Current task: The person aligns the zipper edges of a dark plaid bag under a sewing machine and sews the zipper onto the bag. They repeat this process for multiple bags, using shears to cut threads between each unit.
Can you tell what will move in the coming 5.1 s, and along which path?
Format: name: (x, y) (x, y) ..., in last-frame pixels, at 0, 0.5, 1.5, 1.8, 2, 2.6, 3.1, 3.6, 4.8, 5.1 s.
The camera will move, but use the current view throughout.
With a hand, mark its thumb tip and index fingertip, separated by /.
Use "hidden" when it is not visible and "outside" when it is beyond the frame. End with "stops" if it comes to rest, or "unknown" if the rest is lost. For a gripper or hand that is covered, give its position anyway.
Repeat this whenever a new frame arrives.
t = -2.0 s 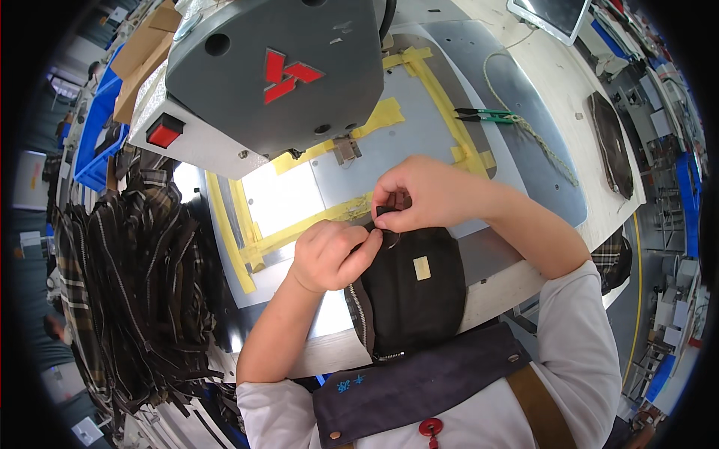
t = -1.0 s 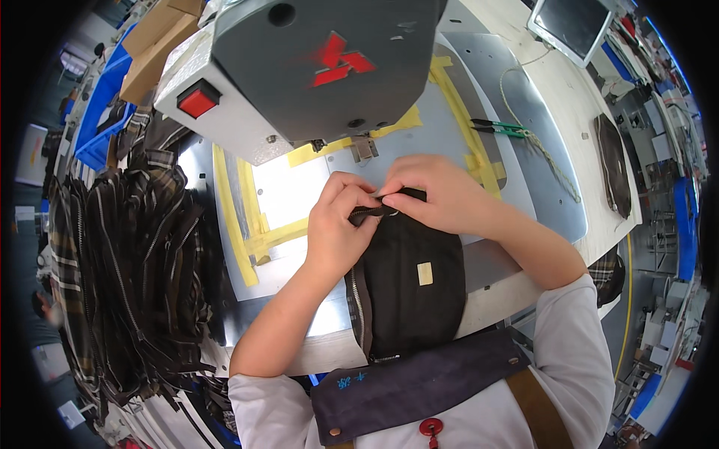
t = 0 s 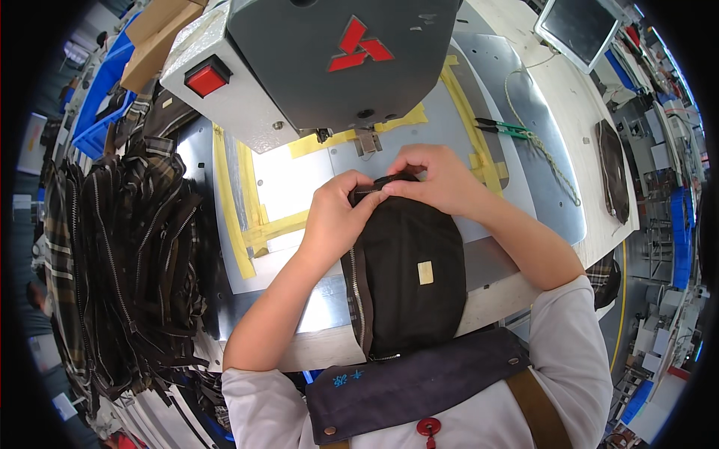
black zippered bag panel with a yellow label: (407, 274) (408, 272) (411, 270) (412, 268) (411, 267) (400, 257) (405, 229) (402, 235) (411, 235) (411, 234)
left hand: (384, 193)/(369, 191) (383, 195)/(370, 190) (384, 200)/(371, 203) (386, 202)/(373, 201) (383, 196)/(373, 197) (357, 166)/(351, 165) (354, 142)/(346, 140) (351, 159)/(362, 146) (378, 173)/(373, 147) (381, 177)/(374, 148)
right hand: (389, 189)/(391, 178) (385, 184)/(389, 179) (389, 188)/(390, 180) (388, 185)/(391, 181) (388, 185)/(391, 181) (380, 160)/(389, 157) (381, 137)/(383, 137) (377, 140)/(380, 135) (376, 134)/(385, 124) (373, 134)/(377, 126)

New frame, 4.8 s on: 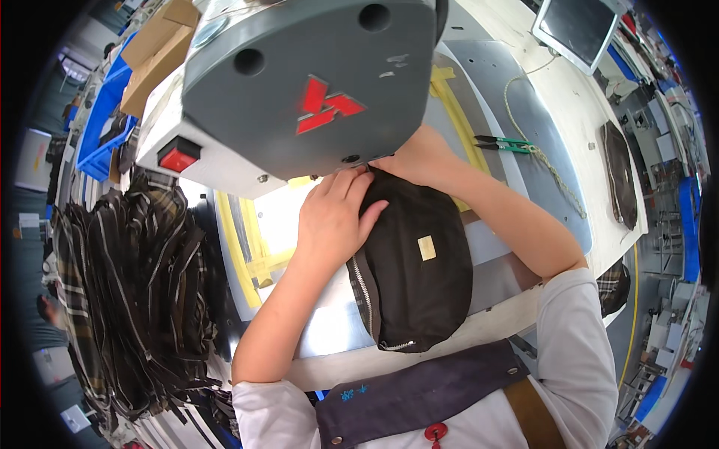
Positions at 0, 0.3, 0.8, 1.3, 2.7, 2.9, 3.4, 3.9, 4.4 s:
left hand: (377, 201)/(370, 174) (380, 204)/(371, 174) (382, 204)/(372, 174) (382, 206)/(371, 175) (372, 215)/(367, 179) (366, 211)/(365, 180) stops
right hand: (374, 157)/(383, 147) (370, 159)/(374, 149) (403, 140)/(402, 135) (389, 163)/(386, 158) (398, 188)/(393, 177) (397, 190)/(392, 177) (397, 186)/(391, 174) (399, 189)/(397, 180) (399, 188)/(396, 178)

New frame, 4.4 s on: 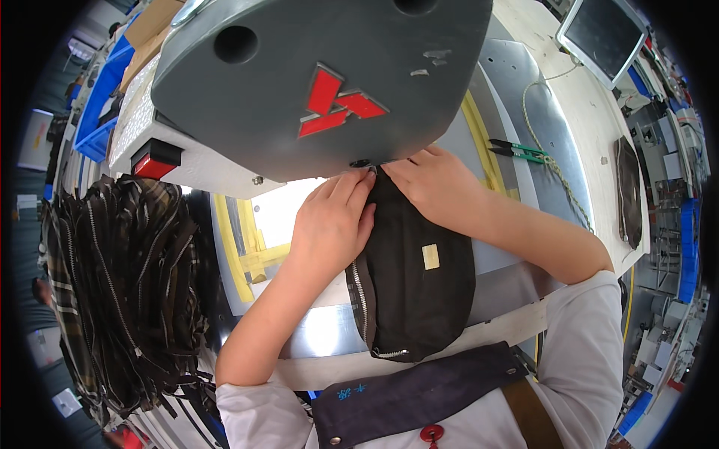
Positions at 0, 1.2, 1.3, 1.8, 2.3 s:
right hand: (405, 188)/(402, 178) (405, 184)/(392, 163) stops

